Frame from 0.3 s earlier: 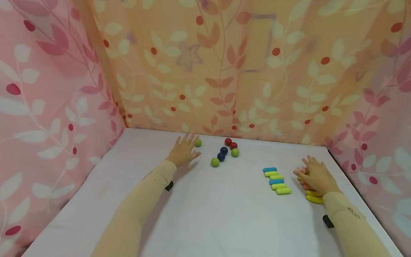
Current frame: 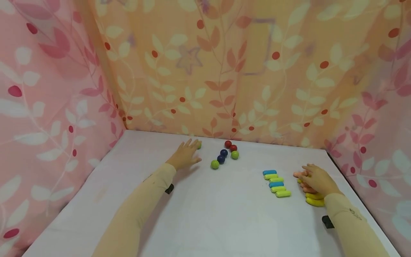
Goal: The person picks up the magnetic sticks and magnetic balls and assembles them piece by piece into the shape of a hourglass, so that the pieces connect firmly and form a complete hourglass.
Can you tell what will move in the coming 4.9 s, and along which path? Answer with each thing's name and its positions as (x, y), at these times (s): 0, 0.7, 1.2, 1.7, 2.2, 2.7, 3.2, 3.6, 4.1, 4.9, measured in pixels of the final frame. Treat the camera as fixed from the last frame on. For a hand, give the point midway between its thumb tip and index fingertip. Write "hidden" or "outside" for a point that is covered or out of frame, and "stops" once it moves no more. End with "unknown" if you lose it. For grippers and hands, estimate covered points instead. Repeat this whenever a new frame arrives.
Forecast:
green magnetic ball: (215, 164) (215, 164) (215, 165) (216, 166) (218, 172) (217, 176) stops
pink curved magnetic stick: (300, 174) (299, 173) (296, 170) (284, 160) (255, 167) (239, 174) (231, 176) (227, 175) stops
left hand: (200, 151) (210, 160) (214, 161) (215, 164) (218, 172) (217, 176) stops
right hand: (301, 172) (298, 171) (295, 169) (282, 159) (256, 163) (239, 171) (231, 173) (227, 173) (230, 176) (233, 175)

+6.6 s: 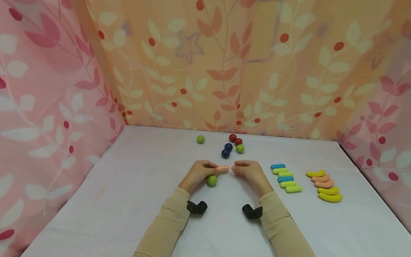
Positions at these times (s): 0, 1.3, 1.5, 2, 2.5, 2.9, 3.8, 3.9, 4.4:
green magnetic ball: (211, 181) (204, 176) (205, 176) (210, 178) (212, 179) (214, 180) (214, 184) stops
pink curved magnetic stick: (220, 170) (211, 165) (212, 165) (217, 167) (218, 167) (220, 168) (219, 171) stops
dark blue magnetic ball: (225, 153) (225, 153) (226, 156) (238, 164) (237, 165) (234, 167) (232, 167) stops
left hand: (218, 170) (209, 164) (211, 165) (215, 167) (217, 167) stops
right hand: (233, 165) (225, 153) (226, 156) (237, 163) (236, 164) (233, 166) stops

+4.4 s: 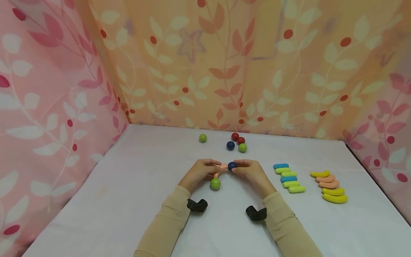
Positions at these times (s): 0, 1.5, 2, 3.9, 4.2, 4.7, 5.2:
right hand: (232, 166) (252, 155) (289, 157) (322, 166) (319, 168) (317, 171) (315, 172)

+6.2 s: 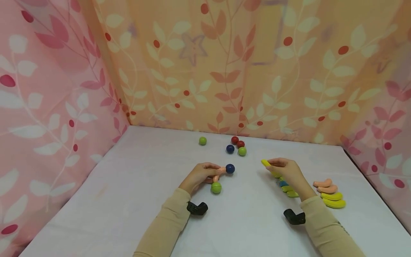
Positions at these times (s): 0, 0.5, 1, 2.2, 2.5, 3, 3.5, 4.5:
green magnetic ball: (216, 188) (217, 187) (216, 186) (217, 189) (219, 192) (220, 193) (221, 194) (226, 197)
pink curved magnetic stick: (218, 173) (218, 172) (217, 172) (217, 175) (217, 177) (216, 179) (217, 181) (219, 185)
yellow curved magnetic stick: (269, 166) (253, 168) (244, 170) (241, 170) (240, 169) (240, 170) stops
right hand: (267, 164) (252, 166) (244, 168) (242, 170) (242, 169) (242, 170) (242, 172) (243, 174)

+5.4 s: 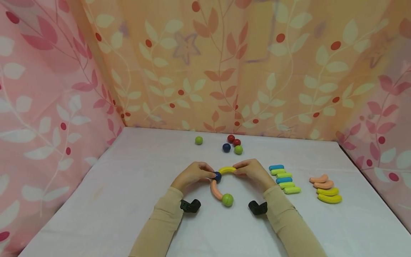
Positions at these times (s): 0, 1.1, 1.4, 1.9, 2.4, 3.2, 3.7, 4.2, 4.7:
yellow curved magnetic stick: (227, 170) (219, 170) (220, 169) (219, 169) (219, 169) (220, 170) (220, 170) (217, 169) (215, 168)
green magnetic ball: (238, 150) (238, 150) (238, 150) (239, 152) (238, 167) (234, 169) (231, 171) (229, 168) (226, 166)
right hand: (233, 171) (242, 152) (242, 148) (239, 149) (237, 164) (232, 169) (233, 171) (233, 187) (231, 192)

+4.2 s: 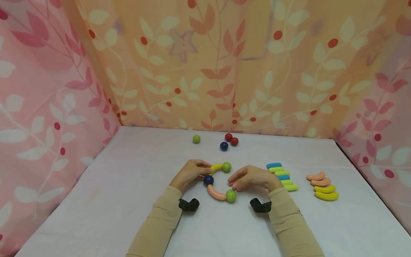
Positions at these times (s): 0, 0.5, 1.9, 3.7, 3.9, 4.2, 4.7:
pink curved magnetic stick: (316, 176) (316, 176) (316, 176) hidden (301, 159) (284, 158) (254, 160)
right hand: (230, 185) (229, 191) (319, 169) unknown

